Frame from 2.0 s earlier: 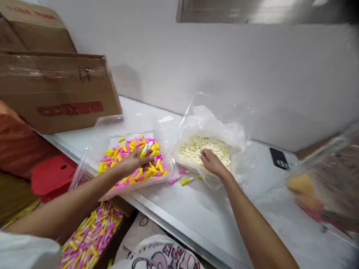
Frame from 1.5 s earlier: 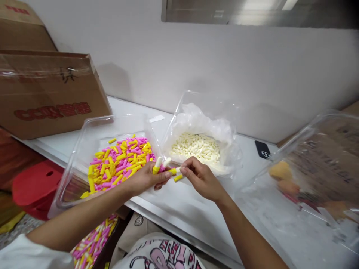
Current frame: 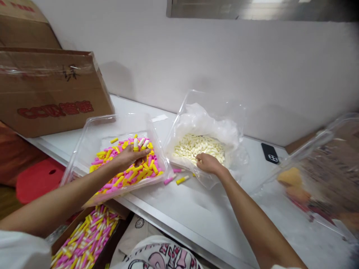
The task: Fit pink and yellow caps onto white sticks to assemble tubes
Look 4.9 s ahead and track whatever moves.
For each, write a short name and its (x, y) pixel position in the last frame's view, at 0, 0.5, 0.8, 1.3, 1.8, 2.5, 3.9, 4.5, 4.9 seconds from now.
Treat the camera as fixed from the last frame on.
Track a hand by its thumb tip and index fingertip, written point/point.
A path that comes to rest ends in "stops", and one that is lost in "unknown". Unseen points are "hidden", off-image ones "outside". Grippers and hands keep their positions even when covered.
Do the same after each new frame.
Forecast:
bunch of yellow and pink tubes with white tips: (141, 145) (150, 156) (158, 162) (163, 174) (177, 188) (178, 188) (176, 173) (196, 192) (193, 188)
left hand: (151, 152)/(144, 158) (164, 163)/(162, 167) (174, 169)/(172, 174) (179, 179)/(178, 181) (191, 196)/(188, 196) (190, 192)/(186, 197) (190, 165)/(189, 175) (201, 193)/(202, 192) (197, 193)/(194, 194)
right hand: (200, 164)/(199, 165) (196, 155)/(194, 154) (189, 170)/(186, 170) (188, 178)/(185, 181) (279, 206)/(277, 209) (257, 202)/(254, 198) (202, 210)/(203, 210) (243, 210)/(238, 210) (257, 210)/(252, 209)

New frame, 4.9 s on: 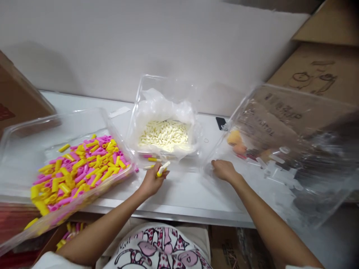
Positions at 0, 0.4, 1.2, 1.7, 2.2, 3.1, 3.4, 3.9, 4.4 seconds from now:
bunch of yellow and pink tubes with white tips: (163, 170) (158, 182) (159, 180) (158, 180) (156, 182) (160, 180) (161, 174) (161, 184) (164, 205)
left hand: (167, 172)/(165, 174) (166, 186)/(163, 194) (169, 185)/(166, 192) (169, 186)/(168, 190) (168, 187)/(168, 192) (155, 178)/(161, 170) (162, 175)/(161, 171) (170, 183)/(167, 192) (168, 194)/(166, 197)
right hand: (216, 169)/(213, 169) (214, 171)/(213, 169) (184, 179)/(183, 176) (184, 178)/(181, 173) (183, 183)/(180, 178) (213, 174)/(212, 176) (215, 173)/(209, 171) (189, 181)/(185, 177) (173, 184)/(178, 195)

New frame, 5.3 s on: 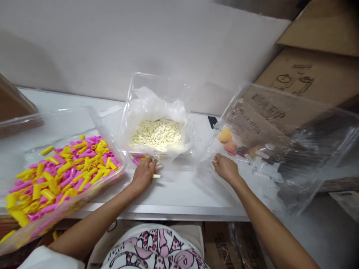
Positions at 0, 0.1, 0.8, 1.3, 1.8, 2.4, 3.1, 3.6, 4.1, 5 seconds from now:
yellow tube with white tip: (156, 176) (154, 173) (158, 184) (164, 193) (159, 194) (158, 197) (155, 178) (144, 180) stops
left hand: (155, 170)/(157, 163) (153, 168)/(155, 163) (163, 187)/(163, 194) (164, 197)/(158, 200) (160, 199)/(154, 204) (158, 198)/(152, 200) (155, 180)/(154, 174) (57, 170)/(60, 170) (69, 175)/(65, 179) (130, 175)/(129, 182)
right hand: (215, 161)/(217, 160) (213, 162)/(214, 159) (186, 174)/(186, 169) (170, 192)/(174, 192) (166, 196)/(169, 195) (163, 191)/(173, 206) (165, 157)/(168, 157) (164, 146)/(166, 146) (165, 146)/(165, 146) (134, 169)/(135, 171)

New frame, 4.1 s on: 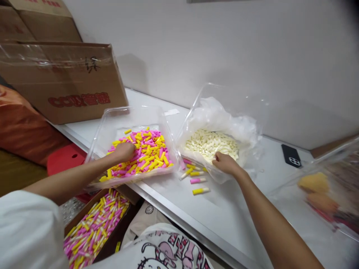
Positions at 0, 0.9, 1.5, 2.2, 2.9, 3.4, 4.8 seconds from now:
bunch of pink tubes with white tips: hidden (189, 175) (141, 149) (162, 146) (184, 169) (185, 178) (175, 155)
left hand: (136, 154)/(133, 156) (191, 179)/(185, 184) (144, 151)/(137, 153) (173, 149)/(165, 157) (195, 177)/(184, 182) (181, 182)/(185, 180) (185, 160)/(184, 168)
right hand: (215, 161)/(215, 161) (196, 175)/(194, 177) (226, 156)/(226, 157) (214, 159)/(212, 160) (200, 172)/(195, 171) (188, 175)/(187, 178) (200, 166)/(199, 166)

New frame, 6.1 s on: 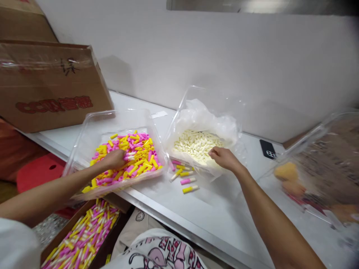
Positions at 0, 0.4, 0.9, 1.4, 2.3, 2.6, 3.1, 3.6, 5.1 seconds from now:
bunch of pink tubes with white tips: (130, 156) (132, 160) (145, 147) (180, 170) (184, 185) (183, 186) (183, 185) (181, 183) (181, 189)
left hand: (130, 162)/(123, 162) (131, 166)/(128, 164) (157, 148)/(158, 158) (195, 176)/(192, 182) (192, 189)/(190, 189) (193, 191)/(189, 196) (195, 191)/(190, 198) (191, 189)/(185, 196) (195, 190)/(194, 190)
right hand: (210, 153)/(212, 158) (202, 152)/(203, 146) (204, 146)/(202, 150) (207, 179)/(204, 178) (268, 211)/(267, 209) (259, 197)/(260, 201) (225, 192)/(217, 193) (217, 197)/(209, 189) (200, 197)/(198, 201)

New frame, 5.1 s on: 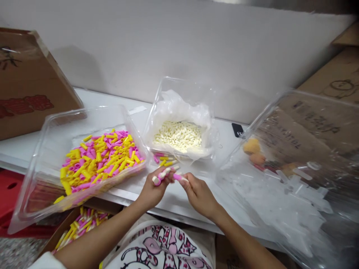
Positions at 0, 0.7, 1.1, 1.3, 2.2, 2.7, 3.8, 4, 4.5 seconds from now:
bunch of pink tubes with white tips: (162, 176) (153, 157) (158, 156) (160, 153) (152, 155) (155, 155) (168, 177) (172, 180) (177, 199)
clear plastic cap: hidden hidden hidden hidden hidden hidden (229, 167) (199, 179) (188, 186)
left hand: (174, 174)/(175, 175) (166, 150)/(164, 160) (172, 148)/(172, 159) (173, 147)/(173, 159) (164, 145)/(166, 157) (169, 146)/(170, 157) (174, 187)/(171, 192) (181, 190)/(175, 196) (176, 195)/(182, 190)
right hand: (181, 180)/(180, 185) (179, 181)/(178, 188) (175, 188)/(181, 193) (176, 188)/(179, 193) (178, 182)/(177, 181) (180, 179)/(179, 191) (225, 168)/(223, 169) (200, 181)/(197, 177) (188, 183)/(192, 194)

